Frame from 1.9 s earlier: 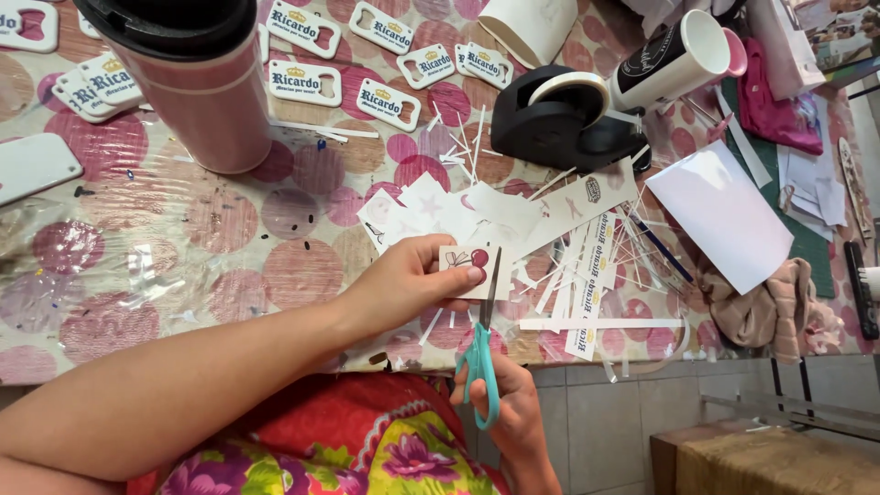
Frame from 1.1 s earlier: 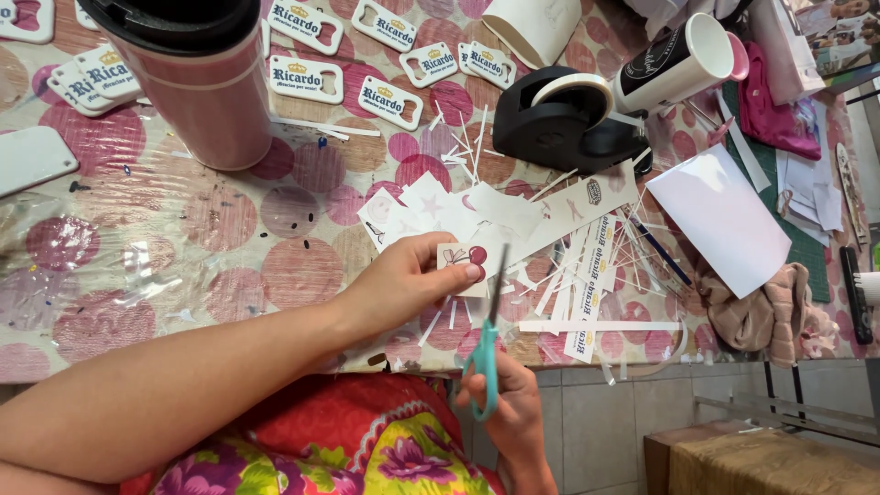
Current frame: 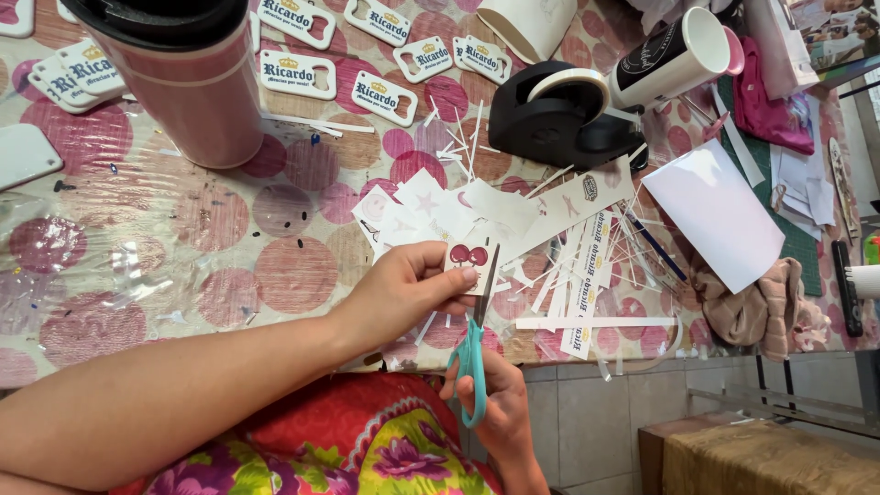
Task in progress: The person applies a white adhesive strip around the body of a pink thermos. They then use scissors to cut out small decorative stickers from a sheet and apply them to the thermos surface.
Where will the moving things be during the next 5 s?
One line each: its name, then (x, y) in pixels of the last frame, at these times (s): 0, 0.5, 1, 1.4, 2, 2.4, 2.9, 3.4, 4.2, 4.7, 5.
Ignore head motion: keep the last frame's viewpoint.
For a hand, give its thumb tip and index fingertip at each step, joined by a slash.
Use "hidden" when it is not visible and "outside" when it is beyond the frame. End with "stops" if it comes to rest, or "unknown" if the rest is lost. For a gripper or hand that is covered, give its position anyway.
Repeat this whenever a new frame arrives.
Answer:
teal-handled scissors: (476, 330) (476, 328) (497, 332) (481, 339) (481, 332) (482, 331) (500, 333) (519, 292) (508, 284) stops
pink thermos: (190, 78) (190, 78) (190, 78) (190, 78) (190, 78) (190, 78) (190, 78) (190, 78) (190, 78) (264, 108) (300, 171)
cherry print paper cutout: (467, 267) (467, 266) (460, 271) (468, 260) (471, 273) (472, 273) (464, 263) (473, 280) (500, 349) (510, 339) (498, 313)
left hand: (475, 275)/(479, 281) (476, 274)/(480, 281) (464, 266)/(450, 262) (471, 262)/(452, 276) (475, 275)/(442, 284) (477, 274)/(439, 285) (466, 267)/(455, 263) (473, 286)/(461, 290) (207, 158)/outside (271, 176)/(262, 99) (279, 208)/(306, 161)
right hand: (463, 376)/(447, 390) (461, 373)/(451, 393) (485, 378)/(462, 380) (470, 388)/(448, 389) (471, 380)/(451, 394) (467, 376)/(454, 396) (485, 380)/(466, 380) (524, 319)/(538, 309) (511, 351)/(518, 336) (527, 337)/(533, 330) (521, 312)/(529, 299)

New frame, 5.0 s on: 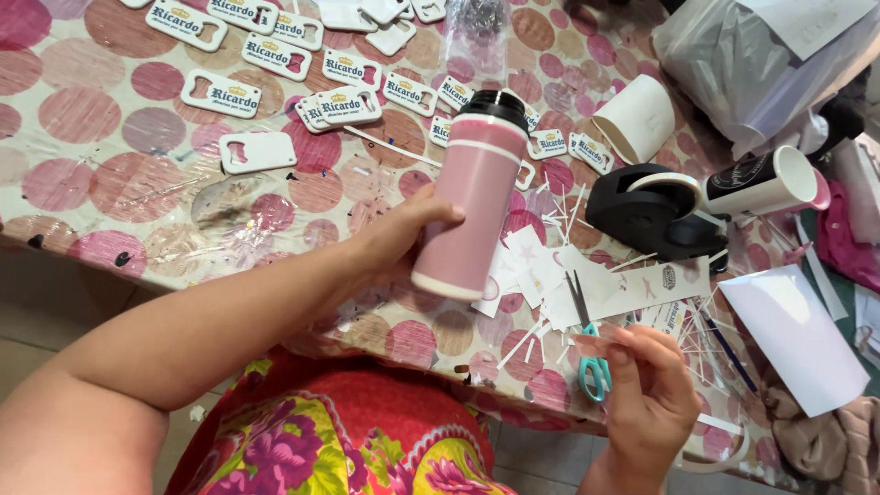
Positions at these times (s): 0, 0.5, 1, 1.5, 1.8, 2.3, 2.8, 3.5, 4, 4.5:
pink thermos: (469, 199) (438, 237) (438, 247) (438, 247) (440, 247) (436, 244) (435, 240) (435, 225) (465, 219) (465, 219)
cherry print paper cutout: (594, 344) (571, 320) (470, 326) (452, 311) (450, 310) (439, 307) (436, 295) (436, 275) (430, 286) (430, 286)
left hand: (465, 217)/(470, 195) (437, 250)/(432, 198) (439, 253)/(436, 212) (437, 244)/(443, 215) (449, 285)/(442, 215) (441, 305)/(431, 207) (440, 289)/(419, 192) (424, 247)/(403, 163) (577, 241)/(619, 189) (680, 188)/(703, 193)
right hand: (615, 347)/(624, 337) (590, 319)/(595, 309) (475, 325)/(490, 304) (453, 313)/(468, 284) (448, 310)/(465, 282) (441, 301)/(457, 281) (442, 303)/(451, 277) (457, 272)/(460, 249) (689, 249)/(693, 231) (730, 217)/(724, 221)

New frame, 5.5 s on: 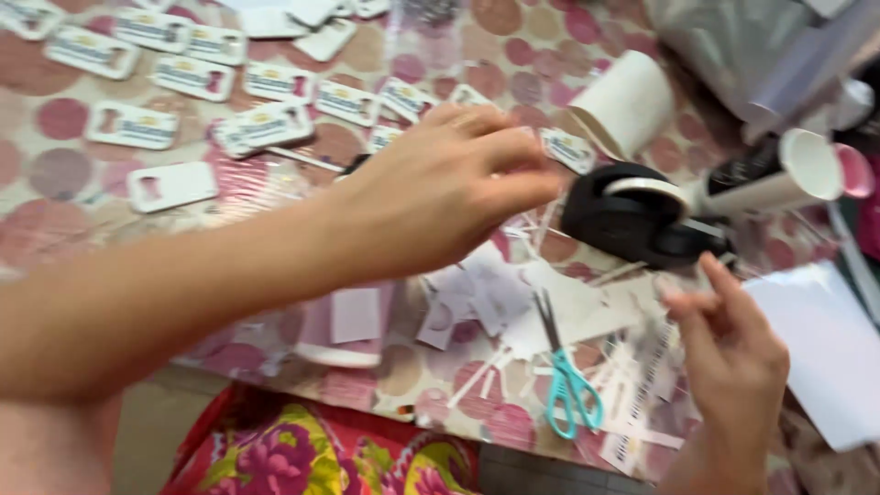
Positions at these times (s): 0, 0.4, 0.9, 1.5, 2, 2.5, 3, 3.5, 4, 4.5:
pink thermos: (349, 282) (338, 255) (337, 252) (337, 246) (322, 247) stops
cherry print paper cutout: (355, 315) (361, 322) (375, 319) (383, 318) (378, 321) stops
strip of tape: (674, 286) (435, 296) (403, 281) (399, 291) (379, 298) (379, 298) (372, 298) (364, 312) (359, 292) (360, 295)
left hand: (521, 206)/(549, 202) (327, 359)/(330, 327) (330, 366)/(335, 323) (329, 367)/(339, 316) (315, 370)/(324, 320) (317, 371)/(321, 330) (317, 369)/(310, 334) (315, 367)/(298, 344) (314, 363)/(293, 339) (319, 366)/(313, 335)
right hand: (677, 296)/(700, 267) (422, 324)/(442, 289) (378, 317)/(410, 276) (393, 315)/(409, 282) (371, 325)/(392, 310) (371, 323)/(391, 311) (363, 322)/(379, 320) (362, 322)/(378, 321) (372, 293)/(388, 285) (376, 299)/(372, 283)

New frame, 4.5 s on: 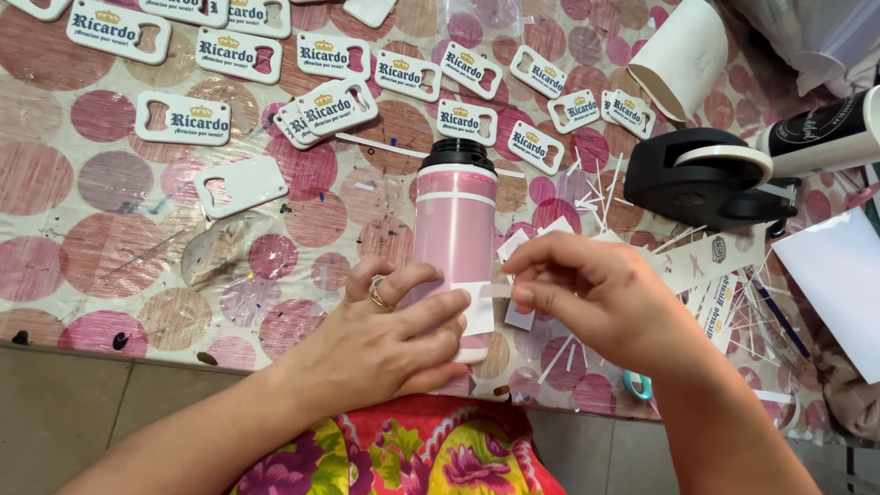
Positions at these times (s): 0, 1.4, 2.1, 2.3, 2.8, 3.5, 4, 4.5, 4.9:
pink thermos: (454, 247) (455, 246) (450, 254) (454, 253) (451, 245) (425, 233) (402, 228) (414, 227) (423, 222)
cherry print paper cutout: (473, 308) (472, 304) (466, 313) (475, 309) (475, 319) (461, 302) (452, 290) (469, 286) (485, 280)
left hand: (468, 365)/(451, 333) (469, 370)/(459, 325) (445, 377)/(411, 275) (446, 366)/(413, 276) (414, 364)/(415, 330) (400, 352)/(406, 318) (414, 349)/(398, 286) (422, 349)/(405, 277) (436, 343)/(424, 279)
right hand: (516, 294)/(508, 276) (484, 299)/(500, 285) (507, 314)/(503, 272) (485, 343)/(495, 275) (468, 354)/(475, 267) (458, 339)/(453, 250) (458, 330)/(434, 258) (606, 291)/(605, 270) (580, 309)/(590, 284)

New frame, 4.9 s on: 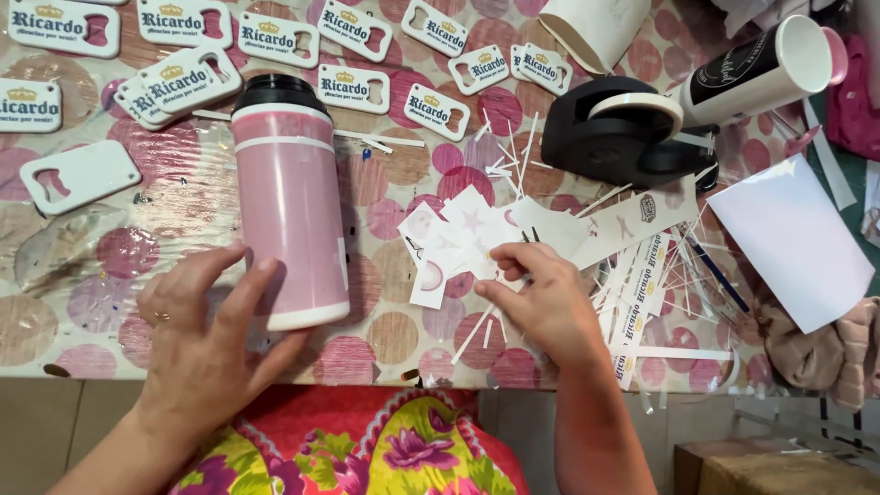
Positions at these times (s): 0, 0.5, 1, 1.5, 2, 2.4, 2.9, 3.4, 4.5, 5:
teal-handled scissors: (555, 300) (555, 300) (555, 300) (555, 300) (555, 300) (555, 300) (556, 299) (589, 295) (540, 341) (539, 344)
star print paper cutout: (472, 220) (472, 220) (472, 252) (481, 248) (481, 252) (495, 258) (508, 258) (515, 261) (538, 298) (532, 299)
daisy print paper cutout: hidden hidden hidden hidden (518, 260) (525, 274) (534, 271) (552, 265) (591, 289) (586, 295)
small pink flower paper cutout: hidden hidden hidden hidden (524, 297) (571, 301) hidden hidden (494, 252) (494, 252)
left hand: (307, 334)/(266, 266) (382, 372)/(371, 333) (447, 299)/(468, 257) (452, 250)/(483, 212) (448, 264)/(501, 207) (464, 259)/(516, 237) (501, 274)/(514, 249) (509, 277)/(511, 263) (536, 320)/(541, 299) (532, 321)/(539, 299)
right hand: (481, 284)/(494, 256) (494, 279)/(488, 267) (478, 298)/(486, 268) (484, 296)/(481, 274) (494, 296)/(512, 273) (559, 303)/(567, 268) (564, 340)/(578, 320) (594, 352)/(602, 335) (549, 396)/(520, 396) (545, 399)/(525, 405)

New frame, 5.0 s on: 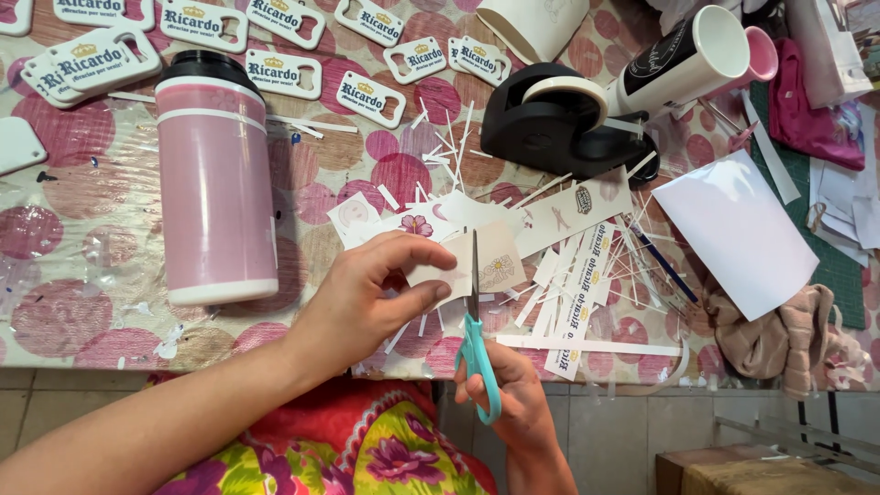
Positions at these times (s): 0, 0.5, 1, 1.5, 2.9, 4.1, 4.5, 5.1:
teal-handled scissors: (473, 326) (475, 330) (478, 336) (525, 315) (479, 349) (502, 329) (473, 333) (475, 333)
star print paper cutout: (448, 269) (441, 271) (444, 280) (444, 274) (445, 289) (466, 259) (464, 272) (466, 276)
daisy print paper cutout: (499, 263) (488, 260) (480, 268) hidden hidden hidden hidden hidden
left hand: (447, 290)/(453, 268) (442, 291)/(451, 274) (446, 293)/(455, 272) (443, 284)/(445, 262) (456, 291)/(427, 299) (450, 271)/(438, 289) (451, 281)/(437, 299) (451, 283)/(432, 296)
right hand: (471, 377)/(458, 388) (474, 382)/(474, 391) (477, 380)/(477, 390) (516, 370)/(493, 360) (474, 401)/(466, 402) (487, 382)/(471, 385) (461, 382)/(442, 391) (459, 379)/(447, 391)

